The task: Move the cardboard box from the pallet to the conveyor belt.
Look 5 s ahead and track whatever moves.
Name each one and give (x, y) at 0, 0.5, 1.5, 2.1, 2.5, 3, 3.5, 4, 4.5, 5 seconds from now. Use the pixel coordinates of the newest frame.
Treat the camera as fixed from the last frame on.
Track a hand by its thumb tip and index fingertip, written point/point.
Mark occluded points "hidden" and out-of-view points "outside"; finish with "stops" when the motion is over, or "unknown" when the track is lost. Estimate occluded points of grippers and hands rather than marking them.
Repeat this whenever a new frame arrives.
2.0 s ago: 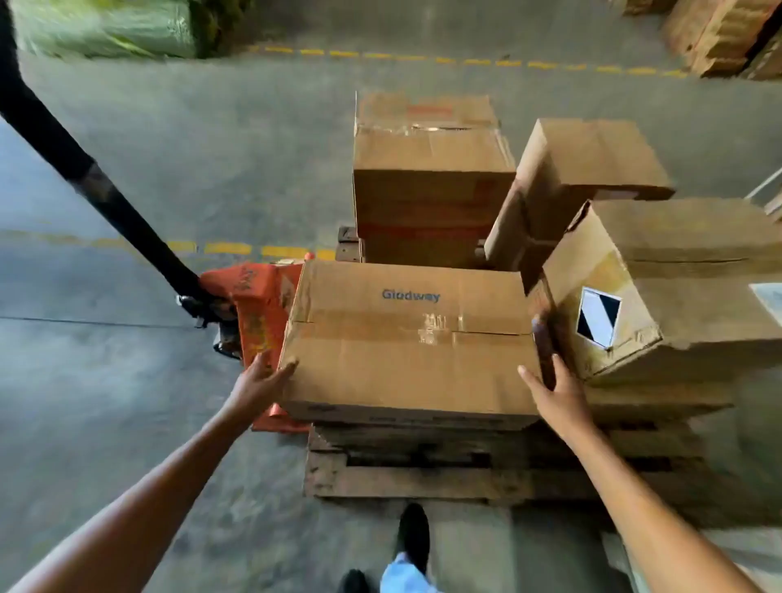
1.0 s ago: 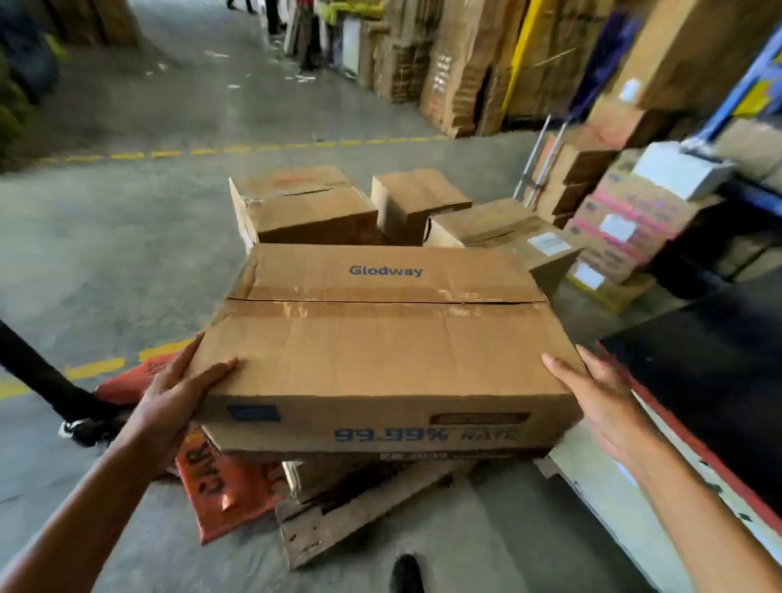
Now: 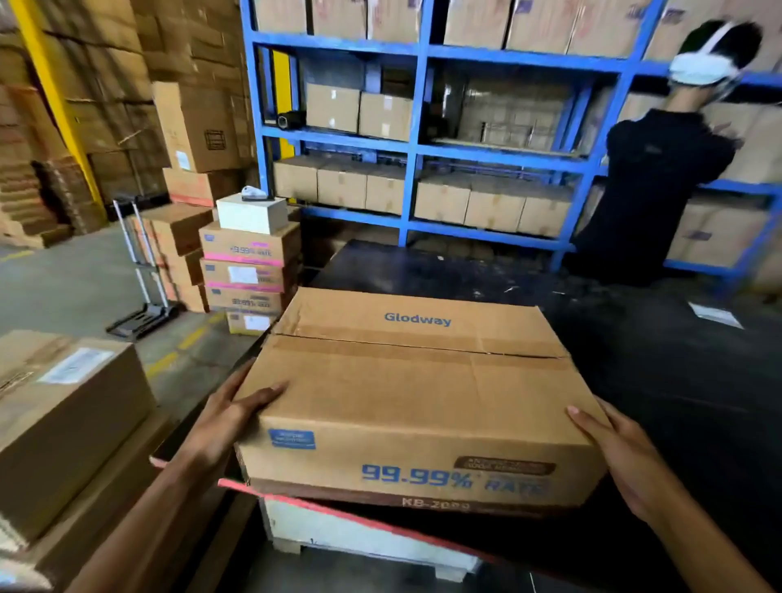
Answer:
Glodway box with brown stripe: (418, 401) (395, 271) (383, 261) hidden hidden hidden hidden hidden hidden (359, 305)
Glodway box with green stripe: outside outside outside outside outside outside outside outside (365, 261) (395, 235)
left hand: (288, 384)/(273, 355) (317, 273)/(310, 260) (294, 314)/(282, 301) outside outside outside unknown
right hand: (564, 403)/(562, 387) (485, 292)/(496, 291) (426, 307)/(432, 299) (2, 573)/(6, 546) outside outside outside (125, 443)/(180, 298) (559, 271)/(577, 224) (511, 220)/(527, 207)

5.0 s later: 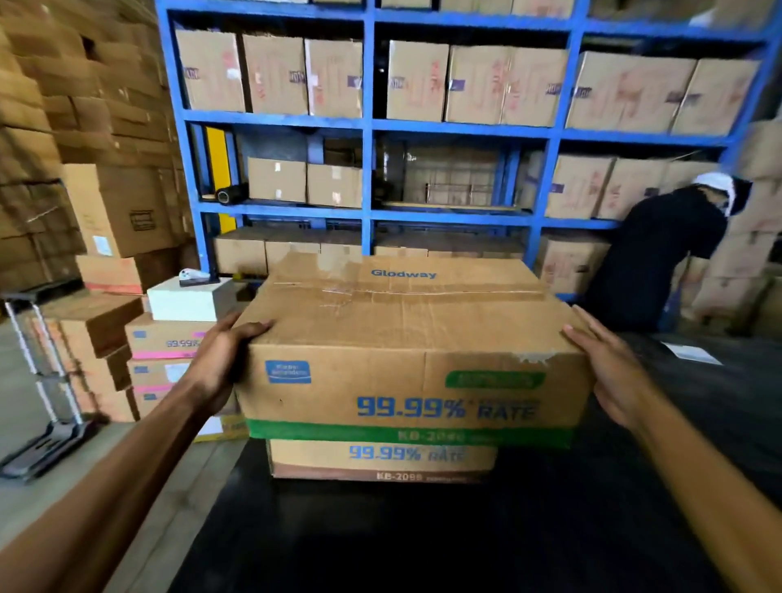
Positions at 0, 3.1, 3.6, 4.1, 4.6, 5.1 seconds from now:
Glodway box with green stripe: (413, 352) hidden hidden hidden hidden (407, 378)
right hand: (562, 324)/(569, 302) outside outside unknown

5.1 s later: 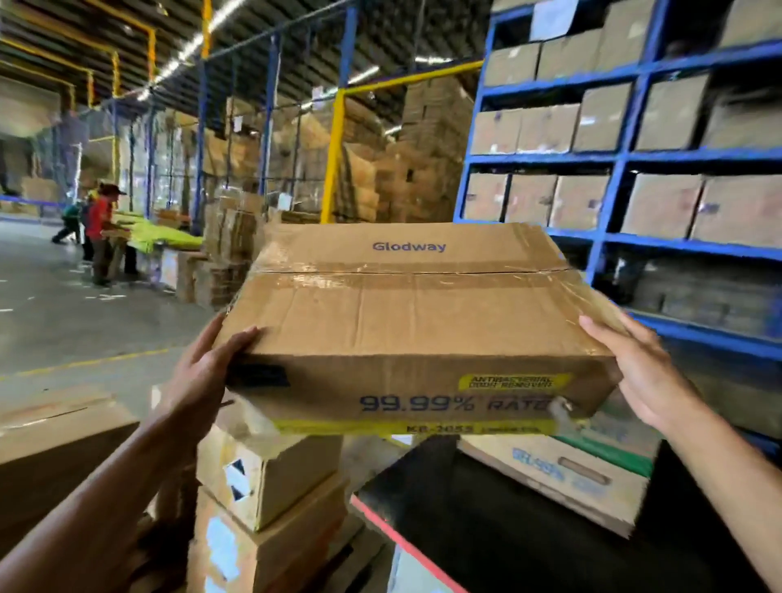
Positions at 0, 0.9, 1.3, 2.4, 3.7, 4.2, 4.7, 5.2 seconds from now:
Glodway box with yellow stripe: (418, 330) (589, 319) (598, 346) (596, 350) hidden hidden hidden hidden
cardboard box with white label and hazard diamond: (263, 465) (263, 465) (263, 465) (263, 465) (263, 465) (283, 472) (282, 474) (281, 426)
left hand: (257, 327)/(240, 304) (504, 278)/(497, 266) (524, 284)/(519, 281) (515, 306)/(508, 304) (263, 421)/(245, 423) (287, 429)/(277, 439) (267, 432)/(266, 437) (215, 395)/(224, 391)
right hand: (589, 328)/(572, 306) (700, 307)/(706, 302) (693, 321)/(695, 320) (670, 332)/(674, 322) (349, 400)/(353, 395) (348, 399)/(353, 402) (345, 394)/(341, 392) (345, 366)/(349, 358)

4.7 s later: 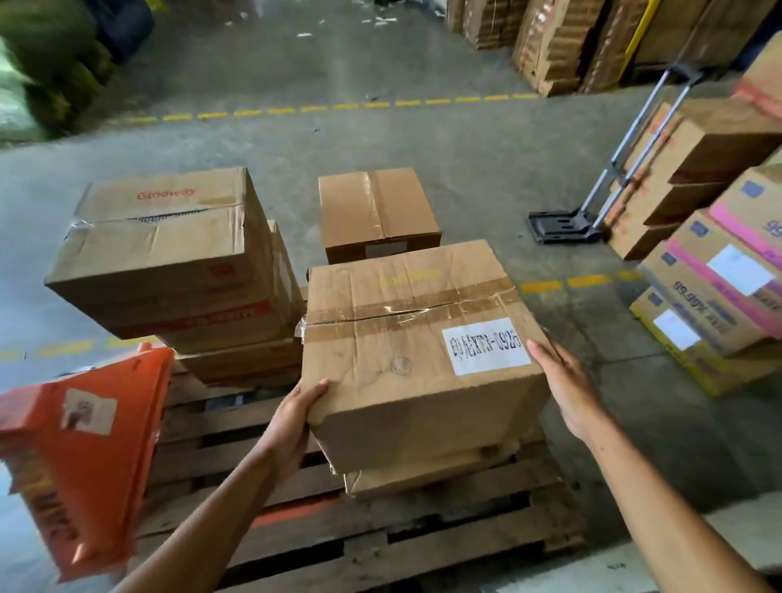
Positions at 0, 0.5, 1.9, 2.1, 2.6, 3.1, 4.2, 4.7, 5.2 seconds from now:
cardboard box with white label and hazard diamond: (422, 352) (219, 470) hidden hidden hidden hidden hidden hidden hidden
left hand: (327, 383)/(337, 378) (46, 407)/(81, 395) unknown
right hand: (529, 346)/(522, 336) (472, 482)/(525, 411) unknown

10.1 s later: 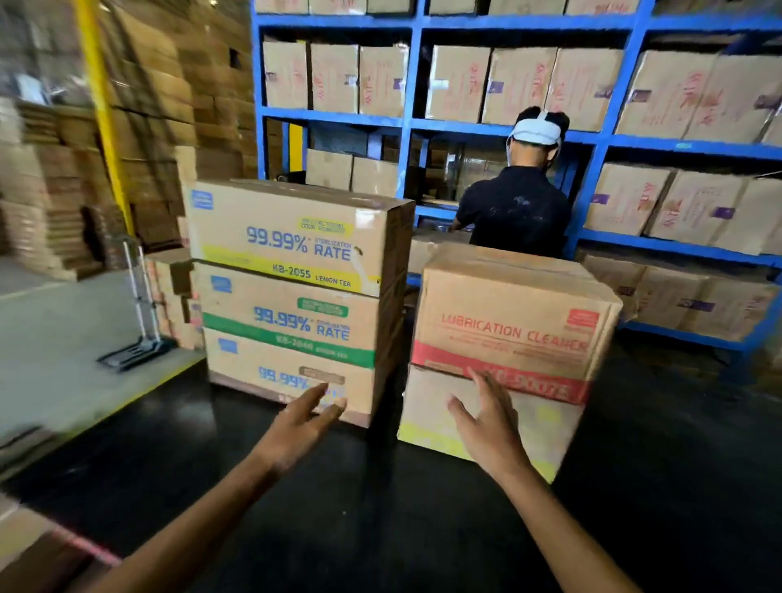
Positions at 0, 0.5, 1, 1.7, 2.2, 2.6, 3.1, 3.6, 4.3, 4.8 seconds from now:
red-striped lubrication cleaner box: outside outside outside outside outside outside outside outside outside (547, 193)
left hand: (344, 405)/(331, 383) outside outside outside outside outside unknown
right hand: (447, 398)/(468, 369) (26, 520)/(55, 477) outside outside/(31, 504) outside/(1, 532) outside outside outside unknown

